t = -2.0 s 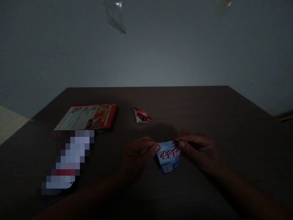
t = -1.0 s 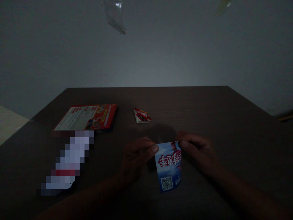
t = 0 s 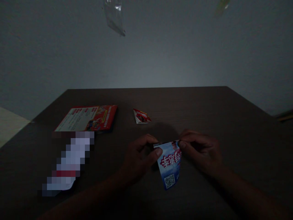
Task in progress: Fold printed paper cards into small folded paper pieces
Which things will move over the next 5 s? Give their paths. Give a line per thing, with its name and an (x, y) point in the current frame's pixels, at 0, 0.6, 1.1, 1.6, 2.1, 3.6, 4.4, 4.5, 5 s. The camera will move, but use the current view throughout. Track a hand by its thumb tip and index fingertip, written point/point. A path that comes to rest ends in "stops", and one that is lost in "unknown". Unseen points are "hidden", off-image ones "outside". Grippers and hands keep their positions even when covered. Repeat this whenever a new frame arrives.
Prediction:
blue printed paper card: (169, 163) (162, 161) (165, 144) (164, 143) (165, 145) (161, 155) (170, 166) (170, 167) (172, 173)
left hand: (160, 151)/(159, 149) (163, 151)/(167, 151) (168, 157)/(173, 153) (164, 156)/(170, 156) (162, 155)/(168, 155) (149, 134)/(149, 137) (162, 147)/(162, 149) (162, 148)/(163, 151) (163, 153)/(165, 157)
right hand: (180, 145)/(178, 148) (174, 154)/(169, 153) (175, 158)/(170, 157) (173, 157)/(169, 155) (173, 156)/(171, 154) (178, 147)/(180, 152) (171, 150)/(166, 150) (170, 151)/(165, 151) (171, 153)/(167, 156)

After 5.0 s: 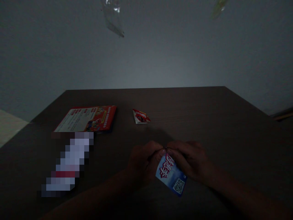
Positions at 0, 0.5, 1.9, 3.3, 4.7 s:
blue printed paper card: (171, 172) (170, 167) (168, 166) (166, 151) (166, 149)
left hand: (162, 153)/(163, 157) (161, 150)/(162, 154) (158, 147)/(159, 152) (154, 138)/(155, 140) (151, 135)/(153, 140)
right hand: (170, 153)/(166, 156) (173, 148)/(166, 145) (170, 151)/(164, 149) (174, 141)/(171, 139) (177, 136)/(182, 149)

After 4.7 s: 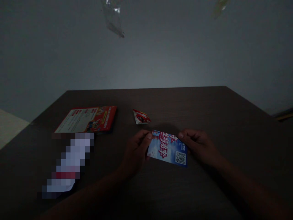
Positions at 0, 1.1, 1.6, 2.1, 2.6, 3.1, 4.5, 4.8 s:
blue printed paper card: (168, 148) (176, 150) (171, 151) (163, 142) (162, 137) (165, 143) (166, 136) (165, 137)
left hand: (152, 134)/(154, 139) (155, 143)/(158, 133) (157, 145)/(160, 141) (153, 141)/(151, 143) (156, 143)/(154, 145) (152, 152)/(155, 151) (153, 149)/(154, 145) (158, 156)/(160, 153)
right hand: (178, 135)/(183, 148) (177, 132)/(179, 142) (177, 131)/(176, 136) (178, 145)/(176, 136) (166, 163)/(157, 154) (167, 160)/(158, 147) (169, 149)/(164, 150) (169, 146)/(170, 151)

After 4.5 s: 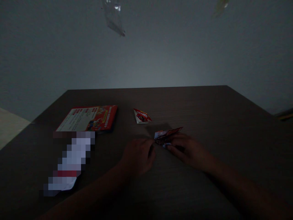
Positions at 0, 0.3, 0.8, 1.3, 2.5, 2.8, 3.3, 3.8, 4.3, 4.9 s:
left hand: (154, 149)/(155, 145) (158, 156)/(161, 153) (164, 165)/(167, 149) (166, 165)/(168, 148) (169, 166)/(168, 147) (171, 167)/(168, 147) unknown
right hand: (170, 149)/(164, 149) (169, 145)/(170, 151) (169, 141)/(171, 148) (170, 141)/(171, 146) (169, 138)/(172, 144) stops

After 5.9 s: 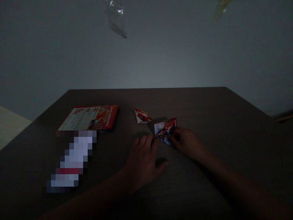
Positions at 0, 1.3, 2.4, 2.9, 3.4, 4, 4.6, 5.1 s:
left hand: (167, 161)/(160, 142) (167, 160)/(161, 142) (168, 162)/(162, 143) (168, 162)/(162, 143) (168, 162)/(164, 144) (168, 162)/(166, 145) (168, 162)/(165, 142) (168, 162)/(164, 143)

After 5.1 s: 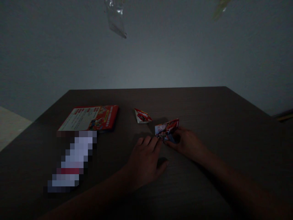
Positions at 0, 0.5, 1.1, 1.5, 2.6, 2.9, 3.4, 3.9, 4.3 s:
left hand: (168, 161)/(164, 143) (169, 161)/(164, 142) (168, 161)/(164, 141) (168, 162)/(164, 141) (170, 165)/(169, 148) (170, 166)/(169, 147) (170, 165)/(165, 140) (170, 165)/(165, 141) (170, 165)/(164, 144)
right hand: (167, 141)/(173, 141) (170, 143)/(175, 142) (176, 145)/(181, 146) (179, 148)/(184, 148) (172, 149)/(163, 141) (174, 145)/(168, 137) (174, 144)/(167, 138) (172, 147)/(165, 141) (170, 145)/(162, 139)

